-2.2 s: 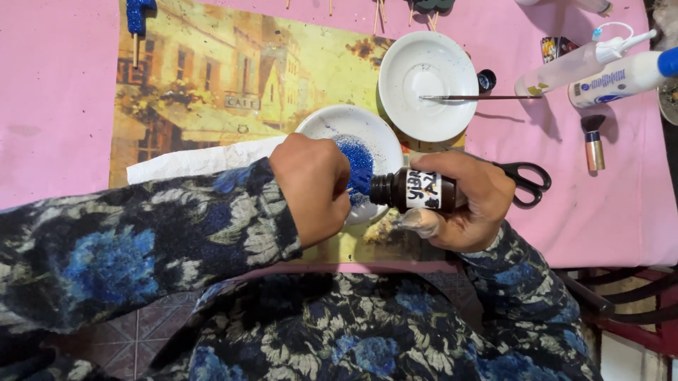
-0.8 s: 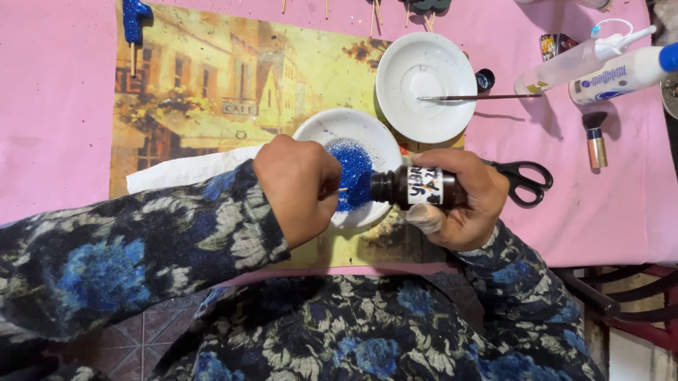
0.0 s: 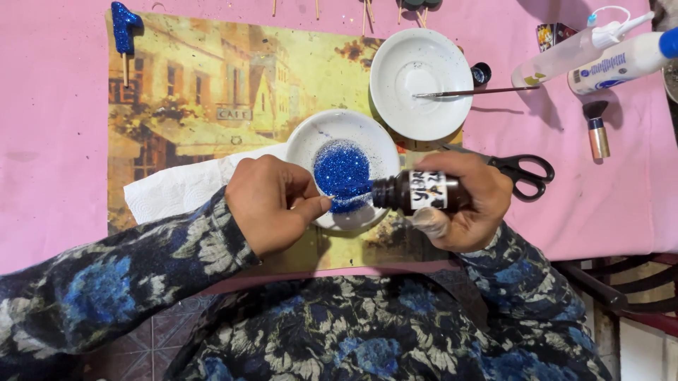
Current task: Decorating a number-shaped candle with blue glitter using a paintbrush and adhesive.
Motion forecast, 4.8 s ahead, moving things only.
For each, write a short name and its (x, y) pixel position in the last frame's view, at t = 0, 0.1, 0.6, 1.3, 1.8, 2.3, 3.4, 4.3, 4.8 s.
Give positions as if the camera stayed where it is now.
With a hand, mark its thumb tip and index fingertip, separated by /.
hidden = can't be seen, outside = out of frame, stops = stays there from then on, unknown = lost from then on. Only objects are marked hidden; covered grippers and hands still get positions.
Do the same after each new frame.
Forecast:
blue glitter number 8 candle: (355, 198) (357, 196) (358, 189) (357, 185) (355, 182) (349, 176) (356, 169) (354, 157) (347, 141)
brown glitter bottle with white label: (422, 190) (423, 187) (432, 178) (418, 171) (410, 169) (435, 176) (447, 174) (440, 165) (440, 165)
black-handled scissors: (504, 168) (504, 168) (504, 168) (504, 168) (504, 168) (504, 168) (504, 168) (504, 161) (518, 184)
left hand: (323, 198)/(316, 208) (322, 198)/(316, 207) (324, 195)/(318, 208) (324, 190)/(318, 206) (324, 188)/(319, 207) (309, 182)/(318, 200) (315, 194)/(329, 204) (321, 197)/(324, 207) (307, 168)/(320, 186)
right hand: (416, 217)/(422, 163) (417, 213)/(422, 163) (421, 200)/(420, 150) (415, 197)/(416, 142) (402, 195)/(409, 144) (448, 195)/(446, 157) (422, 189)/(451, 152) (513, 182)/(518, 150) (523, 215)/(522, 170)

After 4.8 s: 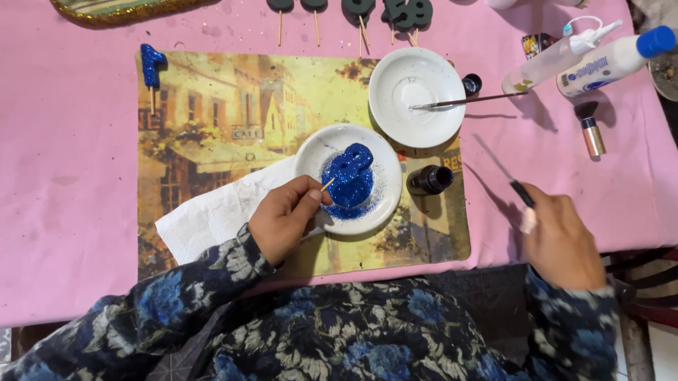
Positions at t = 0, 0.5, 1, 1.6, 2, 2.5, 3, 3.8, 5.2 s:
blue glitter number 8 candle: (351, 164) (360, 172) (360, 174) (367, 180) (363, 181) (363, 180) (361, 175) (357, 177) (340, 156)
black-handled scissors: (523, 195) (420, 248) (396, 238) (417, 247) (396, 242) (398, 238) (414, 251) (412, 250) (463, 240)
left hand: (316, 189)/(329, 205) (337, 207)/(335, 220) (335, 208)/(338, 221) (338, 211)/(334, 221) (335, 213)/(334, 221) (336, 210)/(332, 221) (335, 211)/(333, 224) (327, 208)/(329, 219) (314, 197)/(316, 190)
right hand: (533, 226)/(526, 181) (428, 276)/(435, 254) (412, 261)/(409, 246) (424, 278)/(436, 251) (404, 266)/(409, 246) (403, 266)/(411, 245) (422, 277)/(433, 254) (424, 277)/(425, 252) (462, 259)/(478, 238)

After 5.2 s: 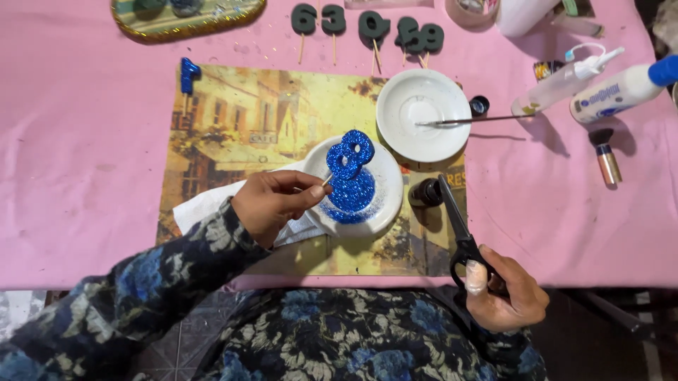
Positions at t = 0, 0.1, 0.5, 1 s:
blue glitter number 8 candle: (351, 155) (342, 138) (229, 53) (234, 64)
left hand: (322, 192)/(325, 187) (315, 181)/(319, 172) (239, 100)/(237, 97) (238, 104)/(234, 107)

